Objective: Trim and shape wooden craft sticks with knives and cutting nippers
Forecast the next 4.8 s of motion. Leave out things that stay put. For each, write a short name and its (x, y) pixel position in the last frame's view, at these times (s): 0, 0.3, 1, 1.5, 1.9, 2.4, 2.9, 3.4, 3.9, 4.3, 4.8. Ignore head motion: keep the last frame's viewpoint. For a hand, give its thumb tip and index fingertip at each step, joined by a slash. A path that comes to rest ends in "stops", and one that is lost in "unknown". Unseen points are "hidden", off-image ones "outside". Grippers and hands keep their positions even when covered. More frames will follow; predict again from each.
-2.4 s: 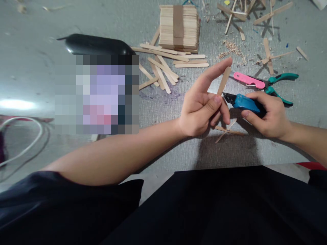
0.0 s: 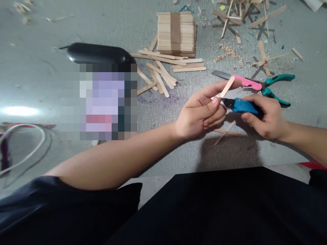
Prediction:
wooden craft stick: (226, 89) (226, 89) (225, 89) (224, 89) (224, 89) (225, 89) (224, 89) (225, 89) (224, 94) (204, 143) (204, 143)
left hand: (222, 95)/(243, 85) (224, 95)/(240, 88) (225, 98)/(243, 100) (227, 98)/(244, 94) (225, 97)/(242, 94) (224, 98)/(241, 99) (224, 98)/(239, 101) (225, 96)/(239, 98) stops

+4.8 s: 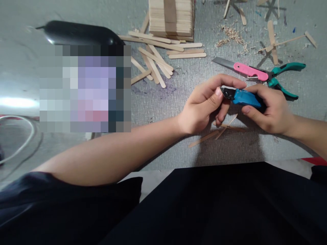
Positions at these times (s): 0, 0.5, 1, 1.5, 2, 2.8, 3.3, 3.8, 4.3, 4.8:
left hand: (227, 86)/(243, 88) (227, 85)/(244, 90) (223, 85)/(243, 88) (227, 86)/(243, 88) (225, 87)/(243, 88) (228, 82)/(244, 87) (232, 89)/(243, 91) (232, 85)/(241, 90) (233, 87)/(241, 89) (227, 89)/(241, 90)
right hand: (238, 110)/(237, 99) (238, 111)/(239, 98) (239, 111)/(239, 98) (238, 112)/(235, 97) (238, 113)/(236, 98) (239, 112)/(235, 96) (238, 113)/(236, 96) (238, 119)/(236, 97) (238, 110)/(236, 95) (239, 118)/(236, 96)

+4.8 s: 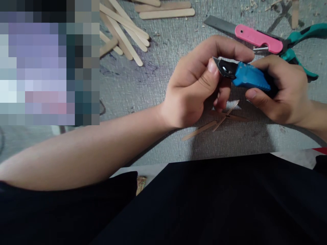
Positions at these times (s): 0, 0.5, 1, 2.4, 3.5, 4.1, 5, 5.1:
blue-handled cutting nippers: (247, 76) (247, 76) (248, 76) (248, 79) (274, 59) (275, 62) (278, 82) (266, 99)
wooden craft stick: (199, 131) (199, 131) (199, 131) (199, 131) hidden hidden (238, 76) (243, 75)
left hand: (228, 60)/(248, 64) (229, 57)/(250, 61) (227, 55)/(252, 63) (234, 66)/(242, 63) (209, 128)/(201, 133) (193, 111)/(202, 115) (237, 58)/(214, 49) (245, 62)/(216, 53)
right hand: (243, 105)/(239, 76) (243, 100)/(238, 76) (243, 97)/(238, 77) (241, 100)/(241, 81) (270, 88)/(256, 78) (269, 84)/(256, 76) (250, 100)/(256, 93) (247, 108)/(250, 103)

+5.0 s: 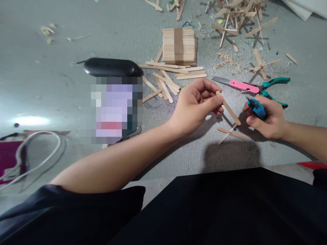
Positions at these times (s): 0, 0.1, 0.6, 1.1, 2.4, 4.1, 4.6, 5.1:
blue-handled cutting nippers: (257, 109) (252, 120) (249, 128) (249, 110) (248, 112) (250, 118) (250, 122) (250, 120)
wooden craft stick: (228, 109) (230, 109) (229, 110) (218, 102) (222, 105) (225, 114) (226, 121) (227, 115)
left hand: (229, 98)/(216, 93) (233, 100)/(217, 95) (245, 117)/(235, 118) (231, 114)/(229, 101) (233, 118)/(234, 106) (233, 128)/(245, 109) (232, 135)/(250, 120) (234, 127)/(246, 109)
right hand: (241, 121)/(245, 116) (240, 127)/(242, 123) (237, 135)/(238, 131) (243, 119)/(243, 114) (242, 123)/(240, 116) (247, 132)/(248, 123) (249, 137)/(247, 126) (246, 133)/(248, 124)

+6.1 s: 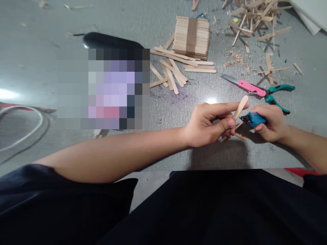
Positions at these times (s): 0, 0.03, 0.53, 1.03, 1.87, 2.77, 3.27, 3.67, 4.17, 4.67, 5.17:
blue-handled cutting nippers: (254, 119) (254, 119) (253, 120) (252, 123) (295, 93) (283, 86) (279, 94) (264, 102) (250, 109) stops
wooden craft stick: (239, 111) (239, 111) (239, 112) (239, 117) (231, 96) (249, 125) (229, 90) (226, 87) (230, 91) stops
left hand: (238, 125)/(253, 109) (237, 126)/(253, 109) (237, 127)/(252, 111) (235, 128)/(252, 114) (233, 113)/(243, 98) (242, 135)/(251, 132) (231, 101)/(235, 95) (228, 98)/(228, 90) (232, 104)/(230, 94) stops
right hand: (250, 133)/(251, 124) (250, 132)/(251, 124) (249, 133)/(251, 125) (248, 135)/(253, 128) (280, 108)/(268, 112) (284, 90)/(277, 99) (277, 107)/(263, 105) unknown

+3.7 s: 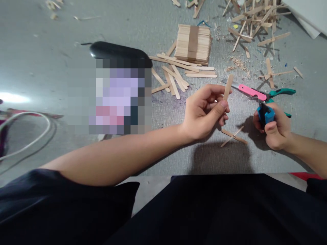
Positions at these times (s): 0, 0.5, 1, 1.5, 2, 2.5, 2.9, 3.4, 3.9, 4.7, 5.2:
blue-handled cutting nippers: (265, 106) (251, 113) (250, 113) (250, 113) (250, 114) (250, 114) (252, 116) stops
wooden craft stick: (227, 92) (231, 96) (231, 98) (231, 98) (232, 98) (236, 100) (237, 101) (235, 98) (237, 99) stops
left hand: (229, 103)/(229, 95) (233, 109)/(231, 98) (232, 110)/(231, 99) (231, 109)/(232, 100) (232, 110)/(232, 102) (233, 111)/(240, 103) (234, 114)/(242, 102) (234, 108)/(239, 102) (235, 111)/(239, 102) (235, 114)/(243, 105) (235, 113)/(243, 103)

